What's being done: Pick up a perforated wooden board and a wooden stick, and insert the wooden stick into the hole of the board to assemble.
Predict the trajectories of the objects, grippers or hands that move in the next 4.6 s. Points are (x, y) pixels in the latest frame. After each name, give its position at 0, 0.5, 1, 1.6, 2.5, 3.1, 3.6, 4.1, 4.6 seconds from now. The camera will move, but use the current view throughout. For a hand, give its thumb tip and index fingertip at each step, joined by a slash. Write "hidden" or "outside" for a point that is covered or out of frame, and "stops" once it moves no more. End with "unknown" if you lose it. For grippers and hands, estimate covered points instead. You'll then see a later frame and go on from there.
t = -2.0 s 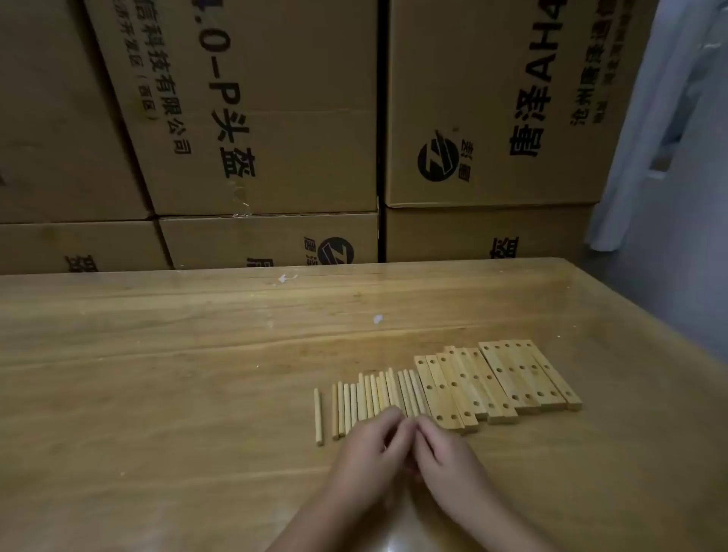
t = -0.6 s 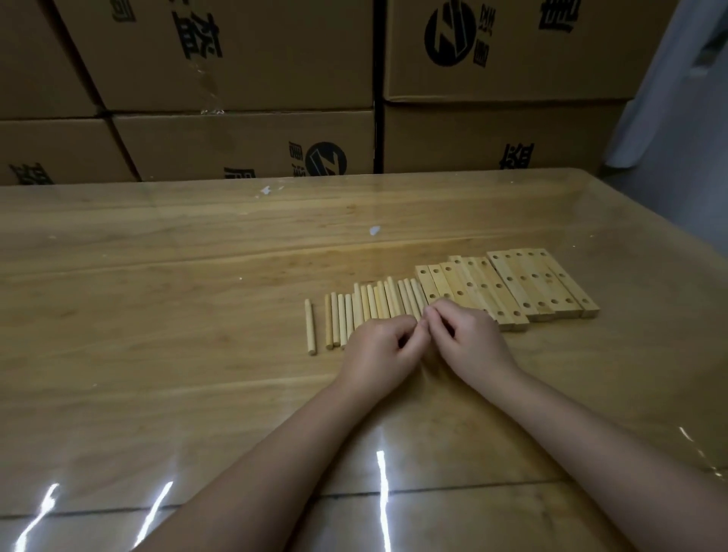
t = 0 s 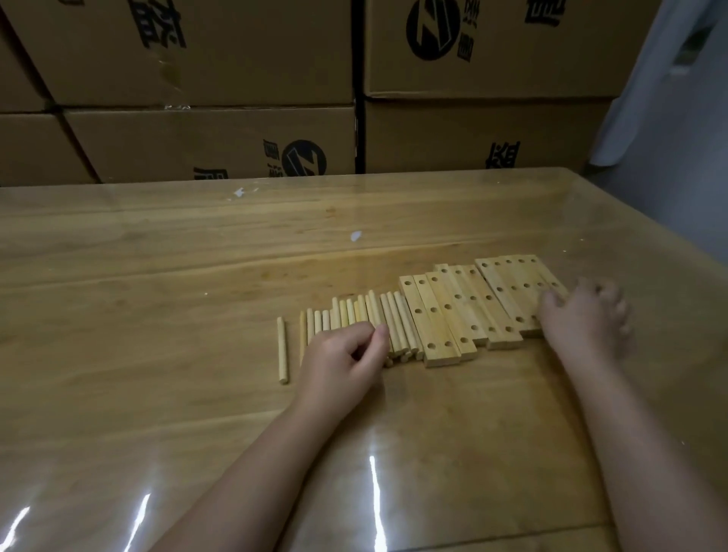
perforated wooden board: (553, 280) (555, 278) (451, 254) (352, 291) (315, 304) (347, 278) (384, 297) (408, 315) (368, 306)
round wooden stick: (406, 322) (406, 322) (406, 322) (406, 322) (406, 322) (421, 304) (458, 255) (443, 260) (464, 258)
left hand: (383, 324)/(368, 361) (369, 317)/(355, 355) (383, 326)/(372, 352) (332, 290)/(340, 285) (314, 286)/(342, 273) (326, 284)/(323, 291) (354, 300)/(388, 307) (374, 314)/(391, 289) (364, 308)/(388, 299)
right hand: (549, 289)/(574, 285) (571, 292)/(574, 281) (483, 279)/(474, 271) (424, 297)/(402, 292) (392, 356)/(386, 315) (430, 310)/(420, 293) (476, 275)/(464, 262) (466, 278)/(452, 266) (476, 270)/(473, 260)

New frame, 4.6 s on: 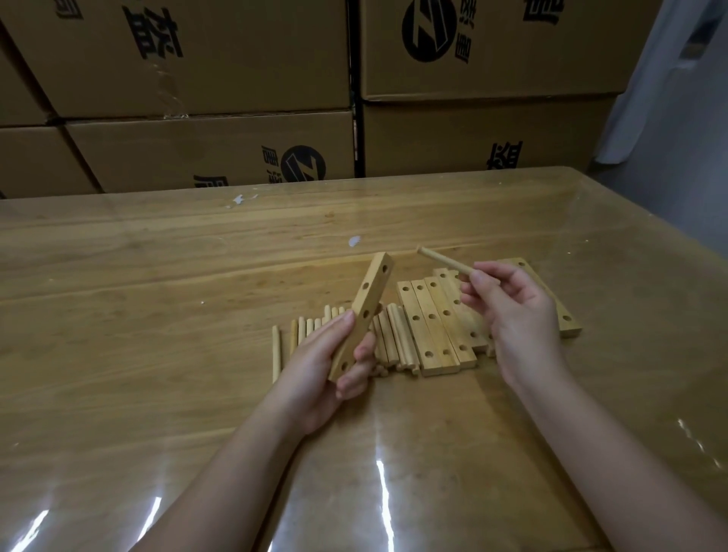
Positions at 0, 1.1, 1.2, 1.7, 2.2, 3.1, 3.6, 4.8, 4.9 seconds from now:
perforated wooden board: (362, 315) (366, 314) (365, 314) (363, 316) (358, 314) (356, 316) (375, 324) (377, 320) (347, 309)
round wooden stick: (458, 265) (435, 284) (433, 285) (431, 292) (426, 295) (425, 301) (427, 304) (436, 303) (406, 270)
left hand: (357, 317)/(383, 307) (371, 321)/(376, 279) (370, 322)/(375, 279) (367, 324)/(370, 280) (359, 323)/(371, 282) (360, 328)/(371, 284) (379, 338)/(385, 290) (375, 328)/(380, 285) (345, 310)/(352, 278)
right hand: (474, 276)/(470, 266) (452, 288)/(447, 279) (448, 290)/(444, 280) (449, 294)/(434, 305) (436, 300)/(432, 298) (437, 300)/(429, 328) (433, 310)/(424, 300) (450, 280)/(447, 259) (470, 274)/(468, 251)

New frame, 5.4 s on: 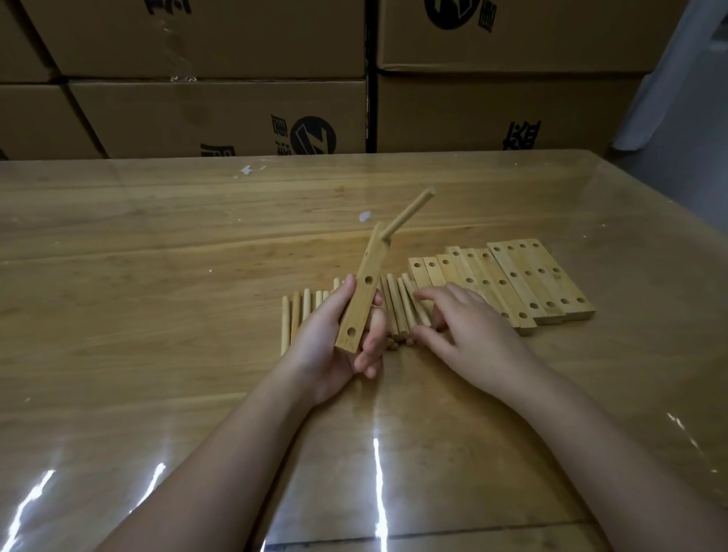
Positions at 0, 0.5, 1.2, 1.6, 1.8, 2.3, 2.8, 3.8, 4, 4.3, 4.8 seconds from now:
perforated wooden board: (363, 287) (351, 282) (365, 286) (374, 285) (375, 283) (378, 287) (379, 294) (386, 298) (384, 300) (386, 304) (381, 296)
round wooden stick: (407, 214) (381, 207) (388, 205) (414, 212) (426, 217) (430, 226) (422, 226) (422, 222) (420, 225) (425, 231) (417, 222)
round wooden stick: (415, 302) (432, 263) (413, 284) (427, 281) (428, 280) (431, 282) (447, 275) (445, 288) (442, 289) (443, 289) (433, 274)
left hand: (356, 274)/(385, 306) (343, 272)/(376, 298) (363, 278)/(392, 296) (382, 292)/(397, 293) (385, 293)/(399, 289) (392, 299)/(397, 300) (381, 292)/(402, 305) (395, 303)/(416, 296) (394, 306)/(416, 298) (397, 311)/(416, 304) (390, 299)/(407, 304)
right hand: (405, 322)/(407, 279) (452, 286)/(435, 270) (434, 290)/(412, 274) (438, 281)/(423, 270) (442, 279)/(424, 264) (446, 277)/(433, 266) (457, 273)/(459, 263) (430, 288)/(415, 285) (429, 289)/(414, 287) (427, 289)/(412, 289) (467, 259)/(459, 247)

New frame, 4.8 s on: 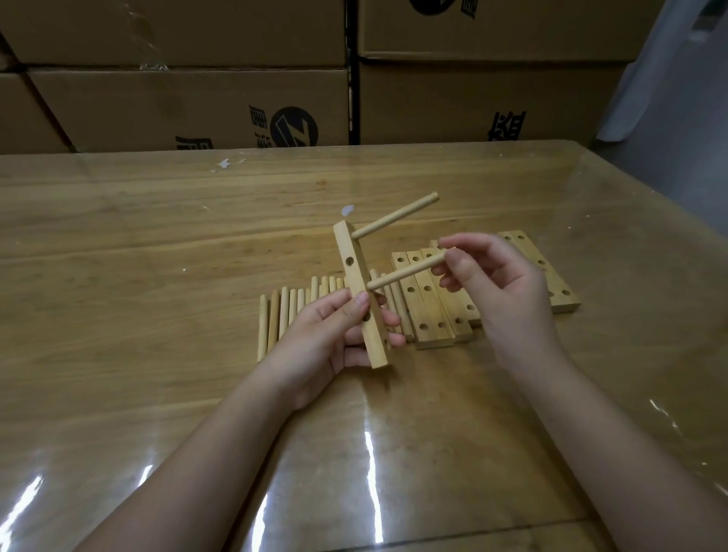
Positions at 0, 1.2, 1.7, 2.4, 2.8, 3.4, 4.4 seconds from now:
perforated wooden board: (361, 294) (332, 276) (331, 275) (327, 271) (329, 273) (331, 273) (324, 271)
round wooden stick: (396, 215) (336, 192) (336, 189) (291, 181) (296, 182) (299, 183) (317, 192)
round wooden stick: (411, 270) (357, 227) (358, 225) (333, 214) (337, 216) (340, 217) (373, 239)
round wooden stick: (399, 305) (399, 305) (409, 292) (419, 258) (452, 282) (448, 271) (414, 300)
left hand: (369, 297)/(388, 301) (324, 271)/(359, 277) (322, 269)/(358, 278) (334, 271)/(359, 261) (336, 270)/(361, 264) (338, 271)/(364, 264) (350, 282)/(360, 258)
right hand: (449, 253)/(439, 241) (385, 346)/(385, 276) (413, 302)/(402, 287) (460, 251)/(444, 243) (454, 249)/(437, 230) (447, 255)/(425, 252) (407, 302)/(395, 292)

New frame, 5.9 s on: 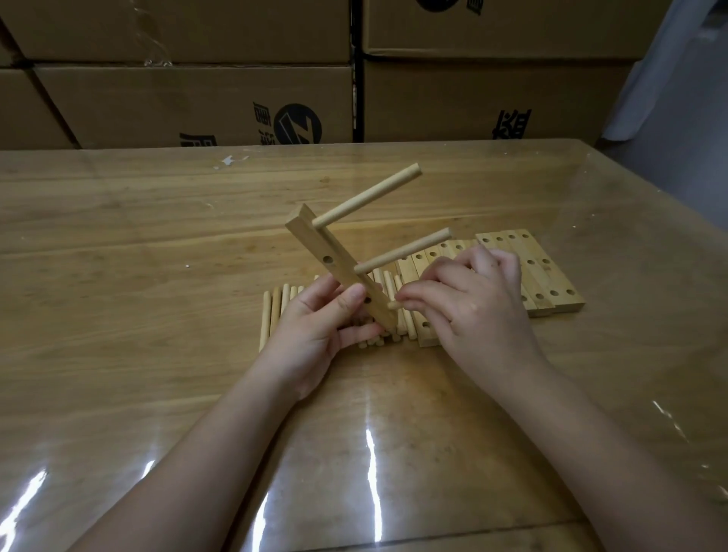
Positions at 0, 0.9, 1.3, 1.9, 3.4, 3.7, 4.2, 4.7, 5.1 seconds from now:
perforated wooden board: (345, 272) (357, 286) (349, 284) (345, 281) (373, 290) (378, 295) (373, 296) (356, 301) (358, 300)
round wooden stick: (366, 196) (358, 203) (345, 200) (342, 196) (318, 235) (322, 240) (316, 237) (298, 241) (299, 240)
round wooden stick: (403, 252) (393, 242) (384, 239) (383, 240) (374, 239) (378, 244) (374, 244) (356, 249) (357, 247)
round wooden stick: (403, 304) (435, 283) (424, 279) (424, 278) (429, 235) (436, 239) (432, 240) (415, 246) (415, 243)
left hand: (362, 286)/(376, 273) (378, 311)/(388, 293) (373, 307)/(378, 290) (372, 305)/(373, 285) (322, 269)/(332, 262) (325, 269)/(333, 269) (319, 258)/(332, 257) (301, 252)/(323, 258) (301, 252)/(327, 256)
right hand: (406, 291)/(401, 292) (437, 278)/(420, 276) (427, 271)/(413, 273) (428, 270)/(409, 272) (435, 286)/(422, 267) (435, 279)/(424, 269) (431, 282)/(417, 268) (413, 287)/(399, 272) (418, 283)/(403, 272)

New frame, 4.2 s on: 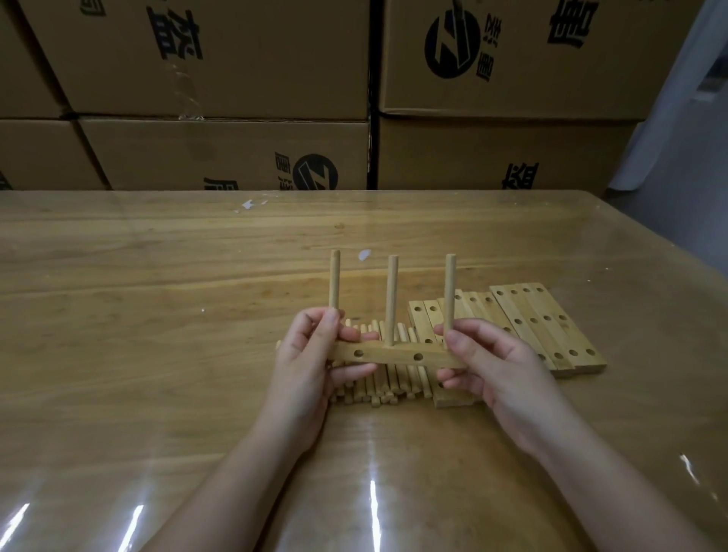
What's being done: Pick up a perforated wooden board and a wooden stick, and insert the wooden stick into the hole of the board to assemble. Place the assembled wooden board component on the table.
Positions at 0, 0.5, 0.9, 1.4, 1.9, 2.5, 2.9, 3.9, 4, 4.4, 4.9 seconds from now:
perforated wooden board: (389, 354) (372, 359) (374, 359) (394, 357) (405, 352) (404, 317) (350, 258) (349, 232) stops
round wooden stick: (334, 293) (316, 297) (317, 296) (335, 297) (345, 295) (351, 265) (310, 222) (318, 207) stops
round wooden stick: (391, 300) (373, 306) (375, 304) (396, 304) (405, 297) (406, 269) (351, 223) (348, 207) stops
round wooden stick: (449, 299) (433, 305) (433, 303) (456, 303) (465, 292) (460, 269) (389, 223) (377, 206) stops
left hand: (337, 314)/(349, 312) (319, 308)/(340, 315) (319, 308)/(345, 313) (337, 317)/(353, 317) (363, 325)/(363, 309) (349, 319)/(343, 287) (310, 261)/(306, 245) (321, 232)/(317, 221) (321, 230)/(318, 220) (322, 229)/(319, 217) (320, 228)/(311, 213)
right hand: (449, 343)/(433, 325) (431, 347)/(416, 329) (436, 344)/(420, 329) (447, 329)/(432, 330) (455, 320)/(445, 321) (479, 311)/(467, 299) (483, 319)/(470, 324) (472, 323)/(460, 335) (469, 318)/(459, 335) (469, 332)/(458, 339) (468, 332)/(458, 337)

